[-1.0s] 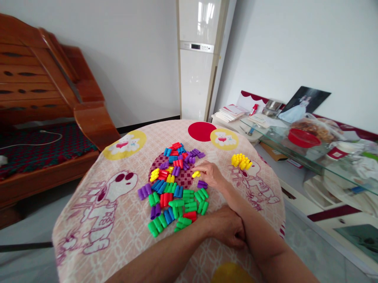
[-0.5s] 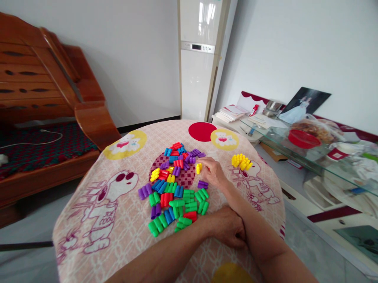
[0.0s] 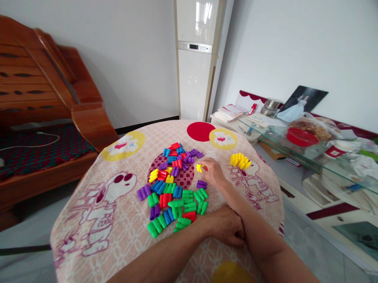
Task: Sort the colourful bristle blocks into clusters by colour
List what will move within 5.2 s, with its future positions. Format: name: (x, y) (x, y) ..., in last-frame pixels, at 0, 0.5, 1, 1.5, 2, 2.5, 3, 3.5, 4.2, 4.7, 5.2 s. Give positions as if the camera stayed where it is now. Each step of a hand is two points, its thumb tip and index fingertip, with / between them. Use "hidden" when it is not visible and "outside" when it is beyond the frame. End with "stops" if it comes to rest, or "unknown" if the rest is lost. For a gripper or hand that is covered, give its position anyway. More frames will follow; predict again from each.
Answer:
yellow bristle block: (199, 167) (243, 163) (240, 166) (240, 164) hidden hidden hidden hidden hidden hidden hidden
yellow bristle block: (154, 175) (154, 175) (154, 175) (154, 175) (154, 175) (154, 175) (152, 177) (203, 171) (241, 164) (234, 164) hidden
yellow bristle block: (169, 179) (169, 179) (169, 179) (169, 179) (169, 179) (169, 179) (169, 179) (169, 179) (169, 179) (169, 179) (180, 175)
left hand: (243, 247)/(239, 244) (245, 245)/(240, 243) (245, 244)/(240, 241) (245, 243)/(239, 240) (245, 244)/(240, 241) (204, 174)/(204, 174) (151, 171)/(153, 171) (202, 170)/(201, 168) (172, 171)/(173, 175) (172, 175)/(172, 173) (175, 178)/(178, 169)
right hand: (203, 167)/(198, 165) (248, 164)/(244, 161) (246, 167)/(243, 166) (241, 168)/(244, 167) (237, 166)/(239, 169) (217, 171)/(220, 175) (217, 170)/(218, 174) (204, 177)/(205, 173) (240, 168)/(239, 166) (235, 163)/(235, 164) (221, 168)/(221, 168)

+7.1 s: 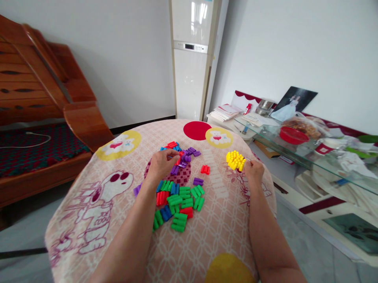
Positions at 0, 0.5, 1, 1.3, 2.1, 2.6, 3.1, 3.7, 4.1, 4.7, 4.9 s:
yellow bristle block: (165, 165) (165, 165) (167, 164) (191, 159) (223, 158) (249, 152) hidden hidden hidden hidden hidden
red bristle block: (206, 169) (206, 169) (206, 169) (206, 169) (206, 169) (206, 169) (206, 169) (203, 171) (180, 174) stops
left hand: (178, 157)/(179, 156) (157, 158)/(160, 155) (166, 166)/(165, 163) (188, 160)/(189, 160) (199, 173)/(201, 170) (200, 175)/(199, 174) (200, 175)/(199, 174) (188, 168)/(193, 167) (159, 156)/(162, 153) (155, 158)/(159, 156) (154, 160)/(157, 157)
right hand: (247, 162)/(244, 164) (247, 160)/(246, 162) (214, 165)/(212, 169) (207, 168)/(203, 167) (224, 159)/(225, 156) (250, 153)/(251, 150) unknown

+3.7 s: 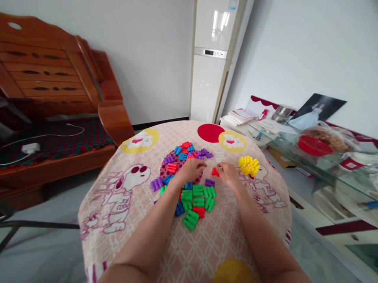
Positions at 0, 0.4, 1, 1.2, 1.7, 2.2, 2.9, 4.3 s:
red bristle block: (216, 172) (194, 172) stops
purple bristle block: hidden hidden hidden hidden hidden (194, 163) (200, 160) (219, 155)
left hand: (202, 168)/(206, 168) (176, 153)/(179, 151) (172, 155)/(175, 153) (170, 156)/(173, 154) (183, 160)/(188, 153) (183, 158)/(186, 154) (195, 162)/(201, 157) (194, 161)/(197, 156)
right hand: (218, 167)/(216, 169) (202, 176)/(197, 171) (197, 153)/(195, 151) (192, 160)/(188, 156) (197, 167)/(195, 160) (201, 160)/(199, 157) (206, 158)/(203, 156) (198, 162)/(193, 158)

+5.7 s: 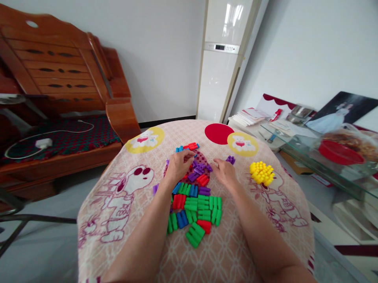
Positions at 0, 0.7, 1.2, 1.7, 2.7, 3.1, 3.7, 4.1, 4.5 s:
purple bristle block: (209, 167) (232, 158) (233, 161) (234, 160) (234, 160) hidden hidden hidden hidden
purple bristle block: (200, 167) (200, 167) (200, 167) (200, 167) (204, 167) (225, 163) stops
left hand: (192, 159)/(196, 156) (193, 160)/(196, 158) (194, 160)/(197, 158) (192, 160)/(196, 158) (193, 161)/(196, 159) (192, 161)/(195, 159) (191, 160)/(194, 158) (192, 167)/(198, 159) (191, 168)/(197, 164)
right hand: (213, 164)/(214, 163) (236, 157)/(236, 157) (238, 157)/(237, 161) (214, 163)/(208, 159) (209, 170)/(207, 169) (226, 163)/(227, 165) (228, 162)/(228, 161) (200, 176)/(195, 172) (196, 181)/(193, 174)

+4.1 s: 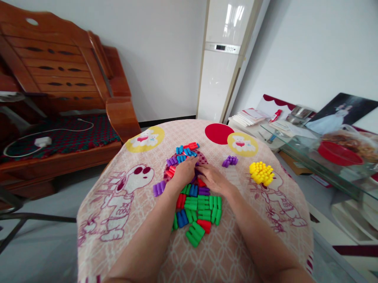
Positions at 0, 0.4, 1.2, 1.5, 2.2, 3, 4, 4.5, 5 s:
purple bristle block: hidden hidden hidden (201, 172) (208, 164) (233, 163) stops
purple bristle block: hidden hidden hidden hidden (200, 166) (201, 166) (217, 163) (243, 157) (238, 163)
left hand: (192, 166)/(198, 159) (191, 168)/(198, 163) (197, 169)/(201, 167) (197, 165)/(196, 167) (196, 166)/(197, 165) (196, 166)/(200, 165) (202, 163)/(203, 164) (194, 158)/(196, 158) (177, 153)/(180, 151)
right hand: (200, 175)/(195, 171) (196, 180)/(193, 174) (199, 177)/(196, 177) (200, 173)/(196, 174) (216, 166)/(211, 164) (235, 162)/(232, 161) (219, 165)/(217, 164) (240, 160)/(243, 161) (233, 167)/(239, 168)

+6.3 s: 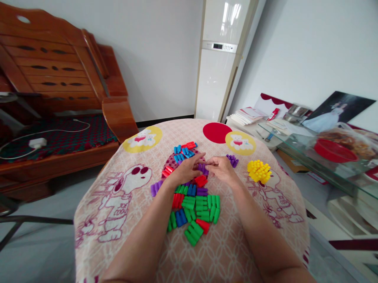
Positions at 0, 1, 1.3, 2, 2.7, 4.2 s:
purple bristle block: (203, 168) (225, 163) stops
purple bristle block: hidden (180, 163) (183, 163) (212, 162) (233, 166) (233, 166)
purple bristle block: (187, 181) (187, 181) (187, 181) (187, 181) (187, 181) (239, 161)
green bristle block: (182, 189) (182, 189) (182, 189) (182, 189) (182, 189) (195, 167)
left hand: (200, 173)/(206, 154) (182, 163)/(181, 160) (185, 167)/(186, 163) (199, 164)/(200, 161) (181, 168)/(184, 168) (196, 171)/(194, 169)
right hand: (207, 167)/(205, 166) (229, 161)/(229, 162) (229, 156)/(228, 159) (216, 163)/(214, 163) (238, 164)/(236, 165) (241, 156)/(241, 153)

